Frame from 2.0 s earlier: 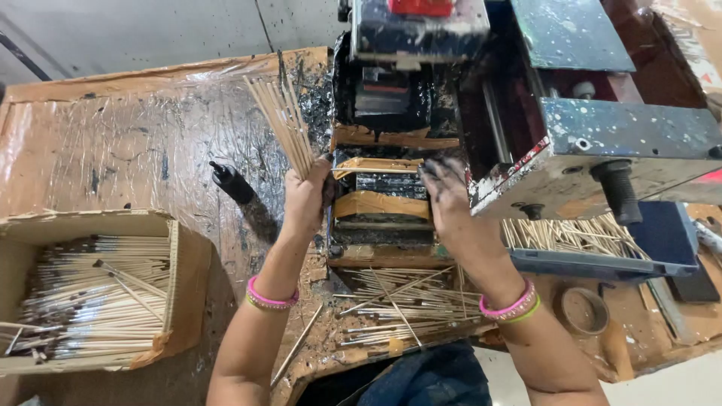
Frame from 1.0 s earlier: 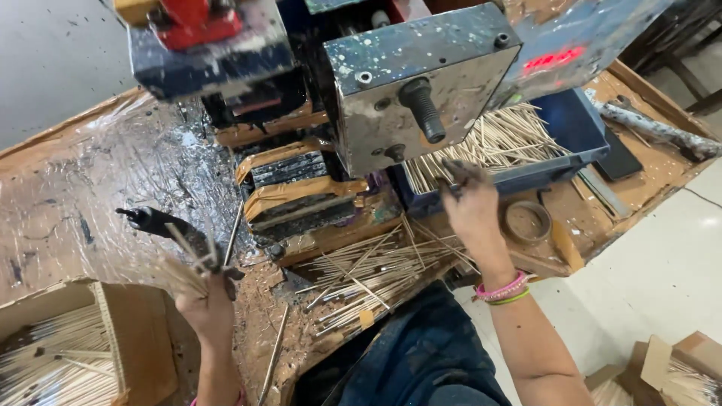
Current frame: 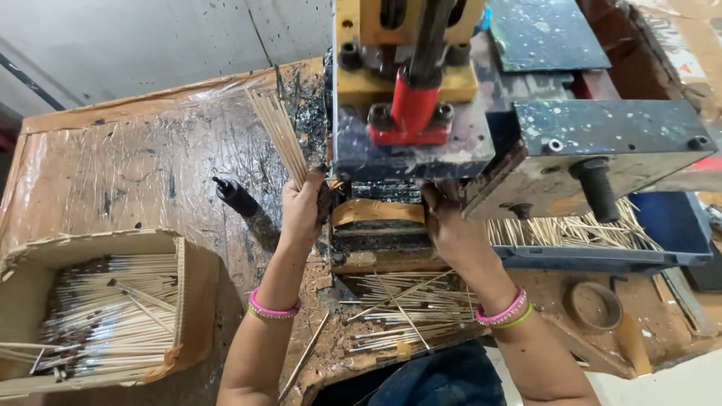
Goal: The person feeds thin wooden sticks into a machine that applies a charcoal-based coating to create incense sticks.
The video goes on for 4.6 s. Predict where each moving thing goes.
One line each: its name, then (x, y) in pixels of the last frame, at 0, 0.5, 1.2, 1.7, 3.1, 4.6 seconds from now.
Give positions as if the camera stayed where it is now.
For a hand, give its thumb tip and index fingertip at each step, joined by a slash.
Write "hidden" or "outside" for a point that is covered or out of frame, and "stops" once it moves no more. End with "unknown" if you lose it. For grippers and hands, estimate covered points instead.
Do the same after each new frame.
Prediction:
bundle of thin wooden sticks: (282, 141) (298, 194) (361, 276) (279, 130) (366, 268) (285, 257)
thin wooden stick: (366, 195) (370, 175) hidden hidden hidden hidden
thin wooden stick: hidden hidden (400, 265) (369, 174) hidden hidden
left hand: (318, 170)/(315, 189) (315, 207)/(326, 209) (355, 284)/(356, 286) (317, 168)/(311, 186) (357, 278)/(360, 276) (310, 269)/(318, 270)
right hand: (435, 208)/(418, 177) (457, 196)/(433, 170) (446, 262)/(436, 249) (437, 196)/(411, 167) (428, 266)/(422, 252) (515, 246)/(526, 223)

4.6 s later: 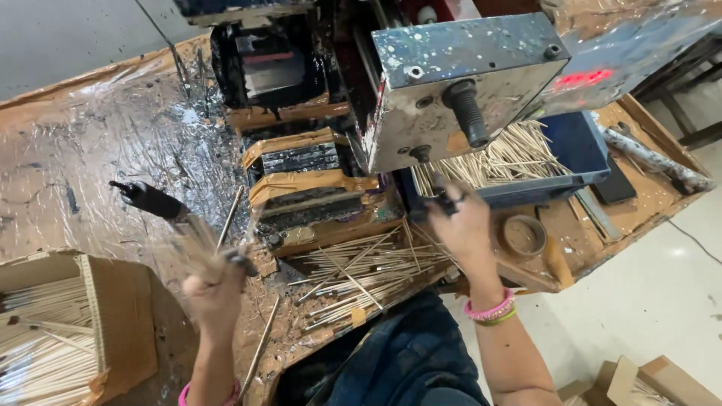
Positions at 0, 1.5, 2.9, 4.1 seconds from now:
bundle of thin wooden sticks: (203, 254) (229, 231) (248, 288) (166, 126)
left hand: (234, 261)/(243, 260) (237, 250)/(242, 250) (247, 284)/(246, 263) (214, 150)/(225, 170)
right hand: (430, 197)/(435, 173) (368, 179)/(368, 170) (281, 273)/(267, 254) (339, 158)/(312, 141)

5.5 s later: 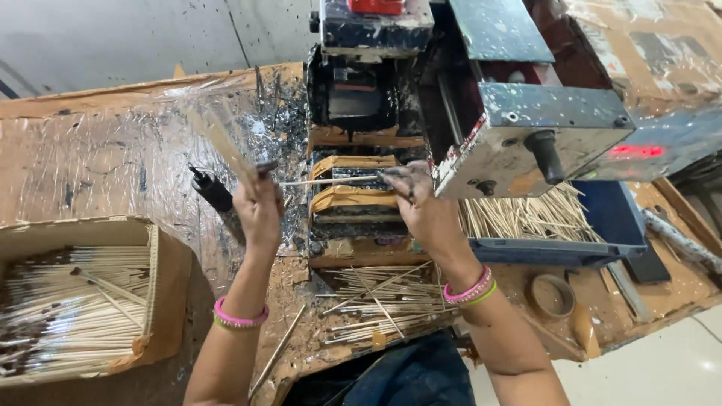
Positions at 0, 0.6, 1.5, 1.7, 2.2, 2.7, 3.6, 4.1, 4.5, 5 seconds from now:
bundle of thin wooden sticks: (231, 156) (264, 124) (233, 204) (242, 237) (274, 157) (262, 129) (252, 237) (273, 164) (265, 123) (283, 213)
thin wooden stick: (333, 180) (348, 163) (408, 178) hidden hidden hidden hidden hidden hidden hidden
thin wooden stick: hidden hidden hidden hidden hidden hidden hidden (345, 198) (348, 159) (349, 170)
left hand: (261, 173)/(278, 173) (298, 152)/(307, 141) (259, 212)/(266, 199) (260, 252)/(269, 256) (289, 195)/(286, 209) (292, 159)/(294, 176) (272, 257)/(281, 268) (291, 198)/(293, 217) (301, 155)/(298, 171) (286, 219)/(293, 211)
right hand: (395, 192)/(400, 163) (400, 187)/(389, 161) (456, 208)/(462, 201) (492, 224)/(497, 214) (401, 212)/(389, 193) (403, 195)/(392, 167) (473, 234)/(482, 223) (400, 212)/(389, 195) (404, 185)/(386, 158) (422, 186)/(428, 185)

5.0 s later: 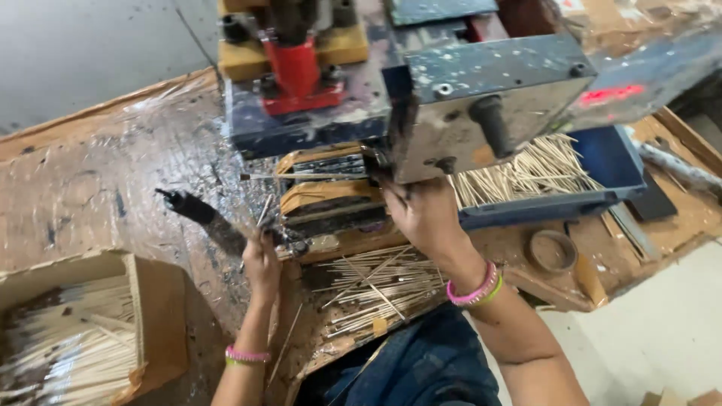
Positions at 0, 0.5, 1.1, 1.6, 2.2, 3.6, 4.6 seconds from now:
bundle of thin wooden sticks: (259, 226) (342, 279) (208, 138) (209, 143) (299, 238) (244, 167) (214, 146)
thin wooden stick: hidden (362, 253) (301, 165) hidden hidden hidden hidden
left hand: (264, 232)/(271, 222) (330, 279)/(332, 276) (249, 166)/(255, 184) (250, 170)/(253, 190) (284, 264)/(292, 268) (241, 199)/(259, 196) (248, 170)/(252, 185)
right hand: (389, 178)/(396, 176) (399, 249)/(394, 238) (379, 174)/(339, 157) (381, 171)/(366, 153) (438, 226)/(435, 200) (397, 178)/(384, 162) (365, 169)/(336, 152)

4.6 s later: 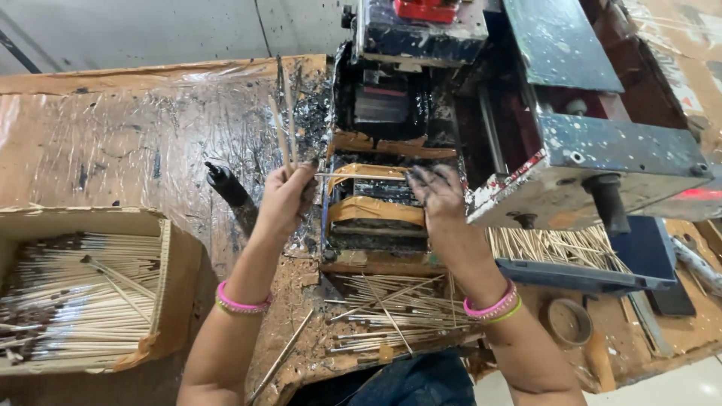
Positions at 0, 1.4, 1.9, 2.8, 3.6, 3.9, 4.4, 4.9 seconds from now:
bundle of thin wooden sticks: (285, 135) (359, 270) (291, 134) (267, 226) (310, 151) (325, 124) (318, 130) (353, 239)
thin wooden stick: hidden (388, 266) (369, 174) (407, 198) hidden hidden hidden hidden
thin wooden stick: hidden hidden hidden hidden (362, 196) (381, 174) (383, 167) hidden
left hand: (310, 167)/(309, 181) (353, 282)/(352, 280) (320, 166)/(318, 181) (272, 225)/(269, 209) (309, 189)/(311, 208) (332, 162)/(333, 177) (329, 160)/(332, 176) (322, 262)/(329, 267)
right hand: (430, 197)/(407, 175) (435, 260)/(429, 250) (442, 200)/(414, 176) (470, 234)/(470, 220) (429, 221)/(408, 204) (443, 203)/(423, 179) (439, 191)/(430, 169) (474, 262)/(479, 241)

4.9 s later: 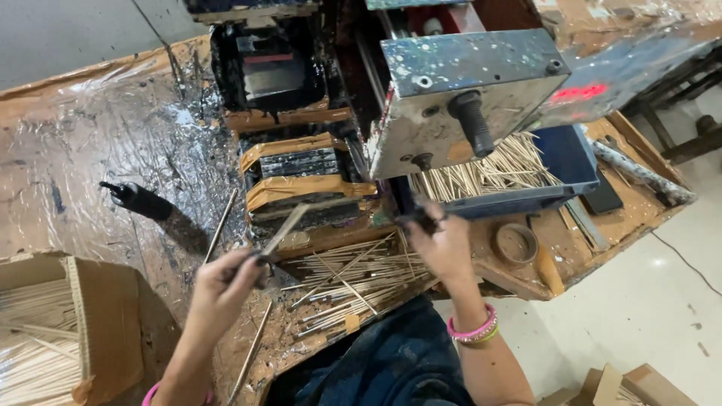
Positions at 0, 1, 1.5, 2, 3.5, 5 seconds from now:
thick bundle of thin wooden sticks: hidden hidden hidden hidden (249, 244) (154, 184)
thin wooden stick: hidden hidden hidden hidden (306, 238) (291, 161)
left hand: (254, 265)/(265, 268) (226, 137)/(242, 148) (38, 341)/(35, 335) (50, 376)/(36, 374) (267, 269)/(267, 245) (210, 203)/(210, 199)
right hand: (409, 221)/(409, 200) (346, 155)/(347, 149) (396, 217)/(396, 206) unknown

